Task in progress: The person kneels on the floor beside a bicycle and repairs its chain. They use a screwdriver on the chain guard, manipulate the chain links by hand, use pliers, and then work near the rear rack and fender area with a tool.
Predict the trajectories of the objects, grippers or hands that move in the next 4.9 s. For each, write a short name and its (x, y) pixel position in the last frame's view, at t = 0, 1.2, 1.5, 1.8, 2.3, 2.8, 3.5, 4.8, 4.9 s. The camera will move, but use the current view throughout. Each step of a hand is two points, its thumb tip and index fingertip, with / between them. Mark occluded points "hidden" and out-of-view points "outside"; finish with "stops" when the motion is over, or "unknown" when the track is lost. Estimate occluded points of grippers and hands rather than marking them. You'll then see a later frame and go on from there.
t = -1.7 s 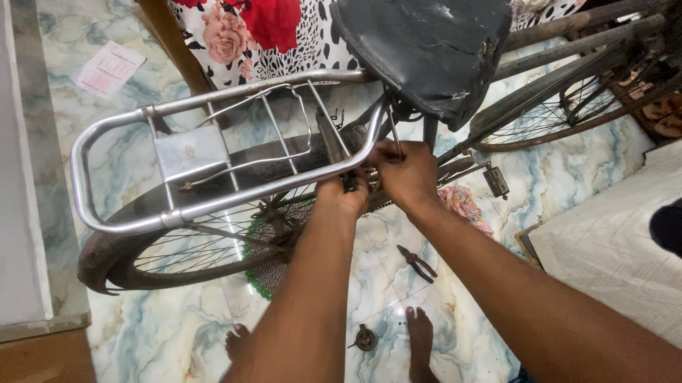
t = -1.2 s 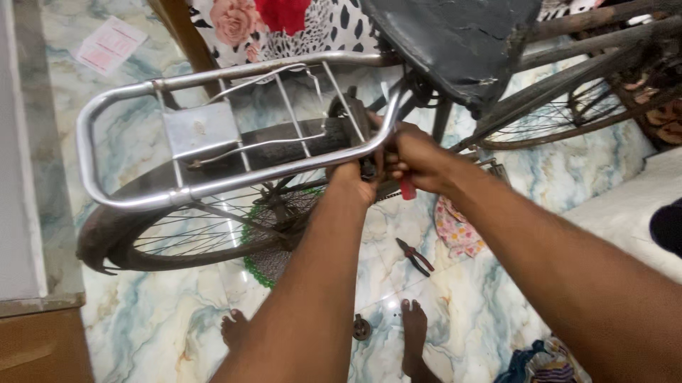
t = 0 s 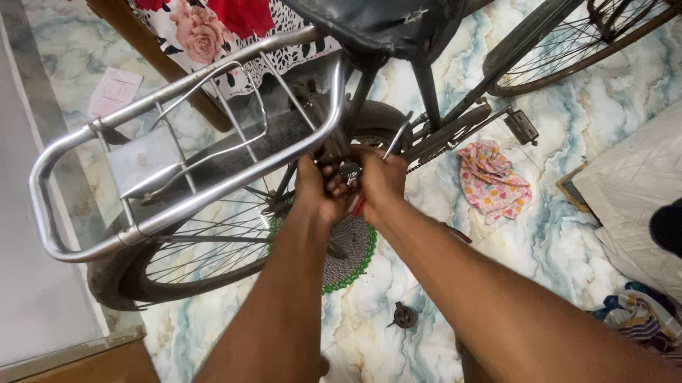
red-handled screwdriver: (380, 163) (392, 165) (391, 154) (385, 162) (410, 155) (381, 155) (412, 130) (415, 136) (412, 139)
left hand: (311, 146)/(329, 157) (314, 134)/(334, 132) (314, 138)/(338, 137) (322, 140)/(341, 142) (331, 144)/(346, 136) (223, 2)/outside (315, 60)/(308, 79) (320, 96)/(319, 100) (311, 87)/(308, 86)
right hand: (359, 154)/(349, 152) (358, 146)/(355, 147) (359, 138)/(350, 143) (363, 148)/(358, 150) (370, 133)/(365, 148) (342, 155)/(350, 167) (351, 149)/(357, 159) (366, 146)/(377, 138) (362, 148)/(376, 139)

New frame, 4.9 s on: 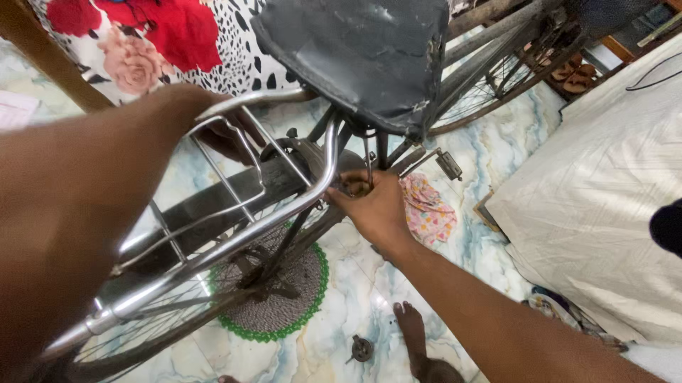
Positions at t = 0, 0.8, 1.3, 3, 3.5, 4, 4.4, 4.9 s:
red-handled screwdriver: (371, 183) (384, 175) (364, 187) (308, 162) (322, 144) (331, 158) (332, 121) (344, 132)
left hand: (279, 136)/(273, 134) (299, 232)/(278, 219) (303, 191)/(257, 174) (293, 149)/(267, 148) unknown
right hand: (328, 192)/(338, 182) (353, 188)/(351, 190) (331, 189)/(327, 186) (277, 174)/(273, 149) (292, 138)/(282, 131) (306, 144)/(315, 159) (292, 137)/(292, 136) (304, 153)/(308, 148)

